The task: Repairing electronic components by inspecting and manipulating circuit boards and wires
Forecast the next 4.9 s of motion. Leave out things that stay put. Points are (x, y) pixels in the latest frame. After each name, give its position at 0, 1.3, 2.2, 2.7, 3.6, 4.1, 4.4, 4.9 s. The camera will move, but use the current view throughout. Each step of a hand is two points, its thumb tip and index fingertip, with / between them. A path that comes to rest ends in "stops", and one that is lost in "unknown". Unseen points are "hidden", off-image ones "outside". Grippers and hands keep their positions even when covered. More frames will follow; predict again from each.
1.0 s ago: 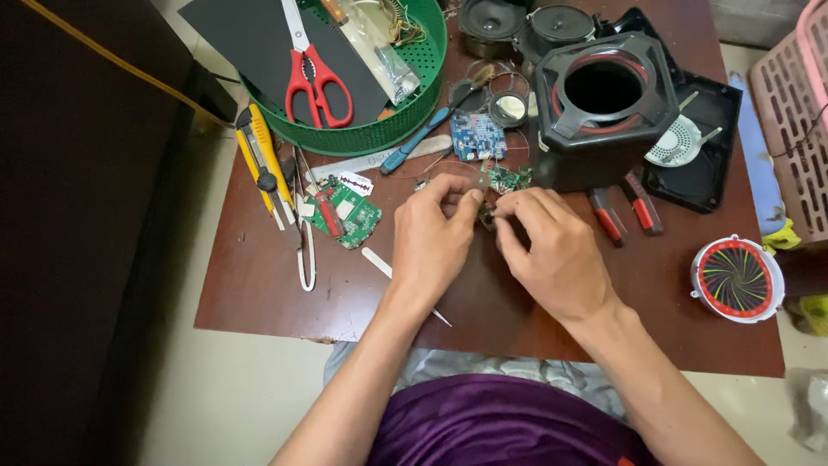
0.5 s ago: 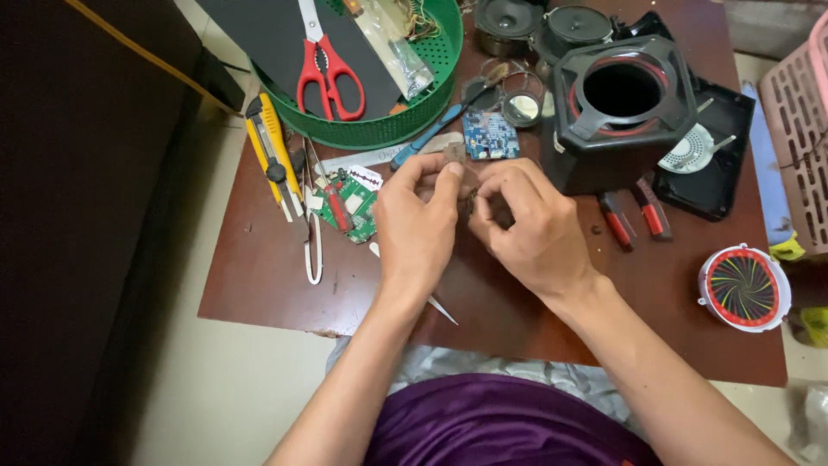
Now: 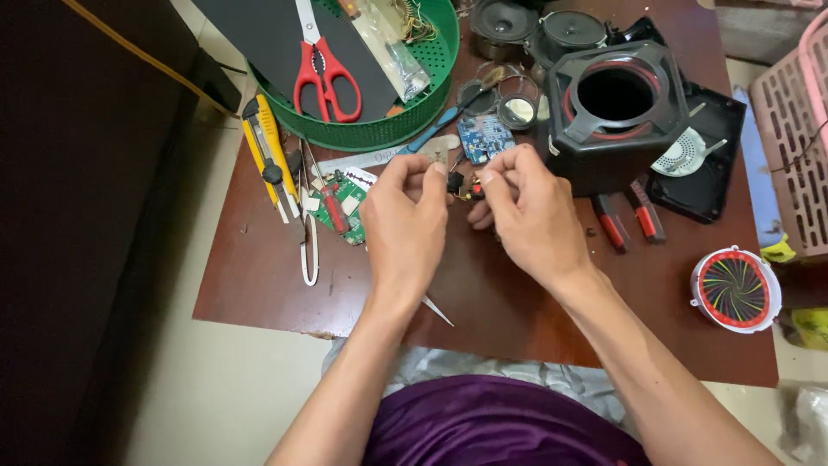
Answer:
small circuit boards joined by wires: (467, 189) (452, 179) (453, 181) (454, 179) (449, 175) (450, 178) (452, 190) (479, 194)
left hand: (434, 172)/(439, 169) (446, 182)/(443, 196) (440, 186)/(442, 202) (437, 184)/(438, 197) (442, 181)/(436, 192) (437, 184)/(433, 201) (432, 166)/(431, 173) (457, 213)/(464, 164)
right hand: (486, 175)/(485, 178) (465, 175)/(465, 174) (464, 172)/(464, 173) (462, 172)/(464, 173) (460, 172)/(462, 172) (460, 180)/(464, 182) (465, 181)/(468, 184) (500, 184)/(500, 183)

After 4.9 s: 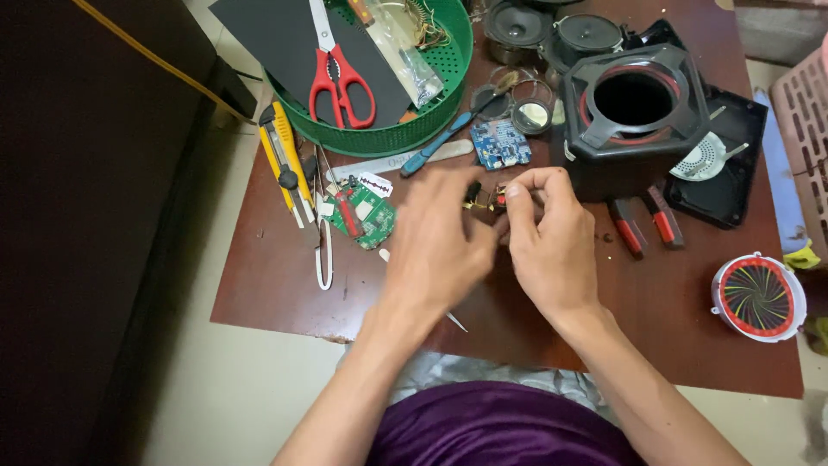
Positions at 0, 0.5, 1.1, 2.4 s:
small circuit boards joined by wires: (493, 201) (502, 215) (508, 241) (510, 230)
metal snips with white loop handle: (322, 233) (322, 233) (322, 233) (293, 254)
left hand: (471, 220)/(478, 171) (497, 227)/(502, 200) (427, 215)/(425, 204) (386, 178)/(400, 169)
right hand: (514, 190)/(514, 190) (510, 206)/(517, 190) (531, 207)/(527, 210) (494, 236)/(527, 195)

